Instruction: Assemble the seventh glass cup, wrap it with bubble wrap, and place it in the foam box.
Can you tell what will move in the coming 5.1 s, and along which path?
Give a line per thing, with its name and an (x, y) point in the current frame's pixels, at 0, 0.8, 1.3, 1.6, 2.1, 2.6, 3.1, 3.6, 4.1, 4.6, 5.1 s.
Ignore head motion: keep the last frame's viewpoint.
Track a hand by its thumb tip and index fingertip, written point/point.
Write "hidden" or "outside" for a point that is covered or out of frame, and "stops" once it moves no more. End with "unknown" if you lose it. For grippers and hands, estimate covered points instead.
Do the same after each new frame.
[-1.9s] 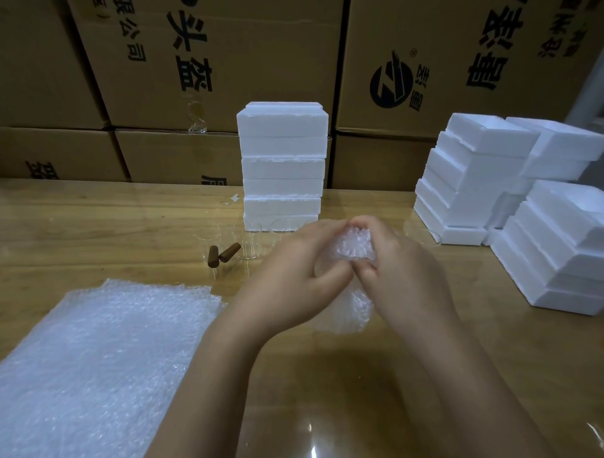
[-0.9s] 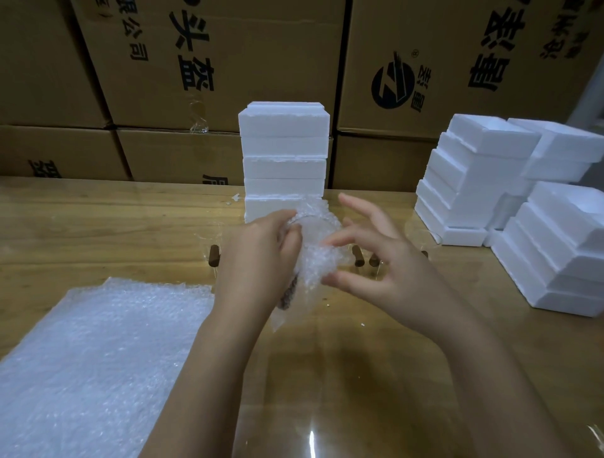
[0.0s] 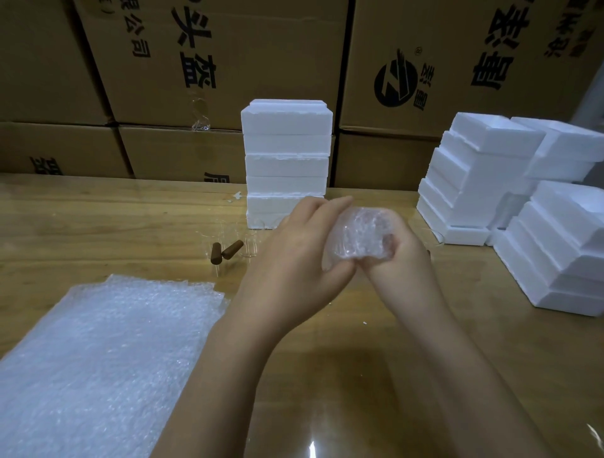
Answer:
bubble-wrapped glass cup with wooden handle: (359, 238) (349, 216) (351, 228) (347, 229) (358, 231) (377, 280) (374, 278) (374, 289) (333, 277) (319, 278) (322, 279)
left hand: (355, 251)/(354, 193) (342, 234)/(327, 174) (333, 231)/(343, 202) (331, 241)/(342, 233) (339, 234)/(330, 245) (418, 319)/(403, 213) (413, 307)/(380, 228) (396, 301)/(375, 236) (386, 314)/(366, 244) (363, 304)/(366, 256) (370, 305)/(378, 263)
right hand: (348, 243)/(350, 220) (350, 229)/(354, 202) (360, 243)/(363, 200) (355, 243)/(363, 205) (367, 240)/(374, 216) (353, 259)/(349, 283) (364, 298)/(358, 306) (366, 287)/(346, 293) (353, 248)/(333, 272) (311, 297)/(342, 317) (323, 287)/(319, 302)

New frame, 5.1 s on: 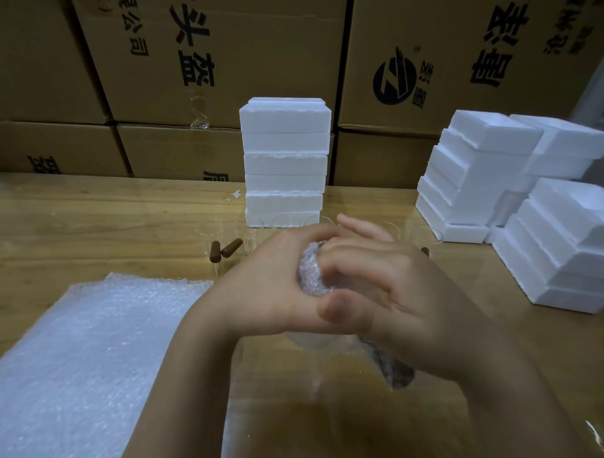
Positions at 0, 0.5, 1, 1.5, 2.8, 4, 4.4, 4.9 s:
bubble-wrapped glass cup with wooden handle: (319, 276) (305, 280) (294, 278) (285, 280) (370, 239) (371, 219) (351, 222) (372, 236)
left hand: (367, 301)/(375, 260) (348, 321)/(356, 260) (342, 330)/(351, 264) (330, 320)/(343, 248) (359, 239)/(350, 172) (368, 226)/(333, 162) (324, 232)/(347, 228) (362, 242)/(350, 238)
right hand: (319, 282)/(316, 298) (309, 295)/(306, 296) (244, 353)/(293, 323) (302, 338)/(311, 312) (380, 214)/(385, 243) (387, 222)/(387, 188) (363, 243)/(368, 200) (384, 244)/(372, 205)

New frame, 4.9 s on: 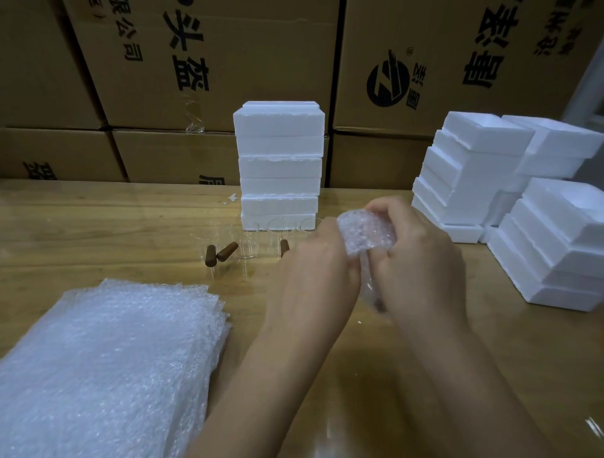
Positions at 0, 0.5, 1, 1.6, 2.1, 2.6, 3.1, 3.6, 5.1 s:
bubble-wrapped glass cup with wooden handle: (364, 238) (384, 292) (352, 245) (362, 251) (372, 254) (346, 306) (302, 317) (299, 325) (343, 313)
left hand: (354, 244)/(342, 240) (402, 350)/(416, 229) (390, 295)/(350, 198) (386, 284)/(353, 207) (389, 278)/(363, 217) (371, 337)/(337, 268) (338, 328)/(300, 298) (327, 322)/(289, 300) (320, 329)/(317, 299)
right hand: (376, 246)/(364, 208) (358, 251)/(344, 238) (325, 262)/(331, 271) (327, 247)/(328, 259) (354, 228)/(352, 264) (331, 296)/(346, 327) (329, 305)/(323, 329) (333, 318)/(328, 325) (388, 301)/(374, 299)

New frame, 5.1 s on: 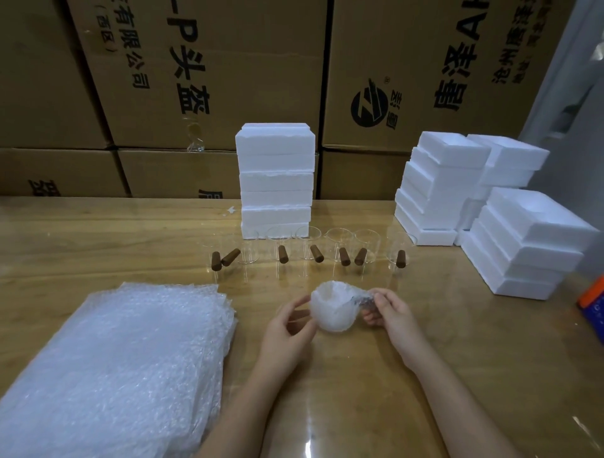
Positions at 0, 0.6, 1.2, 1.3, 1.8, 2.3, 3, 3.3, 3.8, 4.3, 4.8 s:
bubble-wrapped glass cup with wooden handle: (336, 306) (339, 307) (332, 306) (324, 288) (325, 283) (325, 298) (320, 303) stops
white foam box tray: (541, 216) (543, 216) (504, 195) (442, 213) (345, 320) (353, 321) (349, 322) (351, 321) (356, 321) (362, 330) (362, 330)
white foam box lid: (531, 244) (531, 244) (531, 244) (531, 244) (531, 244) (531, 244) (531, 244) (531, 244) (531, 244) (531, 244) (538, 228)
left hand: (317, 320)/(314, 293) (324, 327)/(329, 292) (324, 319)/(325, 314) (315, 303)/(318, 298) (315, 296)/(317, 294) (314, 311)/(314, 307) (325, 321)/(300, 277) (320, 308)/(304, 277) (318, 319)/(298, 291) (317, 322)/(294, 294) (317, 322)/(300, 310)
right hand: (375, 295)/(363, 294) (498, 223)/(495, 210) (490, 235)/(507, 216) (460, 256)/(466, 246) (386, 335)/(382, 329) (385, 336)/(381, 330) (343, 326)/(342, 287) (333, 328)/(335, 284) (328, 331)/(333, 281) (458, 255)/(457, 234) (522, 267)/(528, 234)

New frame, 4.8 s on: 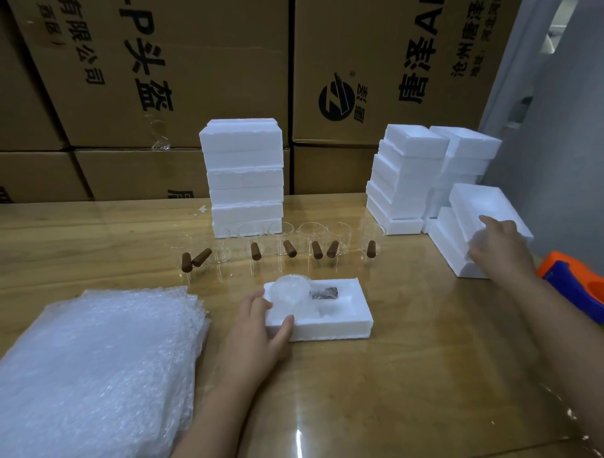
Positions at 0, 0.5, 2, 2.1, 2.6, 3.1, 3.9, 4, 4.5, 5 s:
white foam box tray: (319, 311) (319, 311) (319, 311) (319, 311) (319, 311) (319, 311) (318, 335) (318, 334) (319, 338) (309, 299)
white foam box lid: (489, 213) (368, 208) (313, 288) (314, 288) (315, 290) (317, 293) (316, 292) (317, 291) (319, 298) (309, 281)
left hand: (290, 316)/(272, 305) (283, 314)/(276, 312) (267, 290)/(266, 297) (267, 290)/(266, 298) (267, 292)/(266, 300) (270, 293)/(290, 288) (297, 274)/(266, 266) (297, 274)/(268, 285) (293, 281)/(273, 285) (287, 264)/(258, 241)
right hand: (480, 251)/(484, 220) (401, 231)/(405, 226) (350, 261)/(350, 271) (349, 260)/(353, 272) (349, 263)/(352, 273) (349, 264)/(335, 260) (330, 273)/(354, 244) (331, 273)/(370, 255) (335, 281)/(359, 273) (341, 280)/(339, 266)

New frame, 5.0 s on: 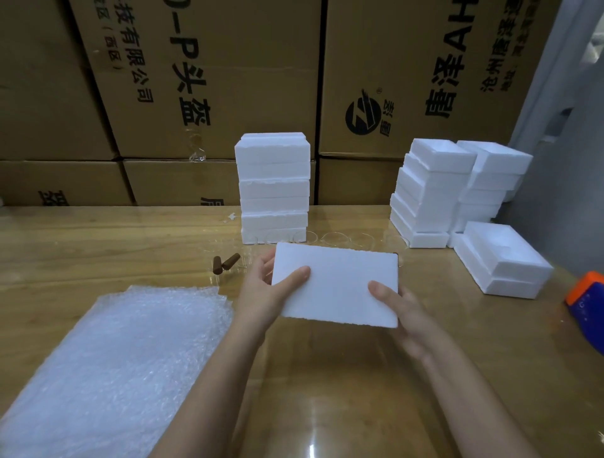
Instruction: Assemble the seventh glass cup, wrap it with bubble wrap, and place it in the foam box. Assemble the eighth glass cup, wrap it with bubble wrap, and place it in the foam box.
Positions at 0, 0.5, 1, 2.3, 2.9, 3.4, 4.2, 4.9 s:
white foam box tray: (335, 300) (347, 286) (304, 150) hidden (283, 128) stops
white foam box lid: (335, 284) (340, 247) (296, 116) hidden (282, 109) stops
clear glass cup with wooden handle: (393, 251) (393, 251) (393, 251) (393, 251) (393, 251) (393, 251) (394, 251) (312, 284)
left hand: (314, 269)/(286, 246) (315, 280)/(336, 245) (281, 169)/(281, 112) unknown
right hand: (364, 287)/(362, 275) (367, 242)/(358, 254) (364, 291)/(357, 291) unknown

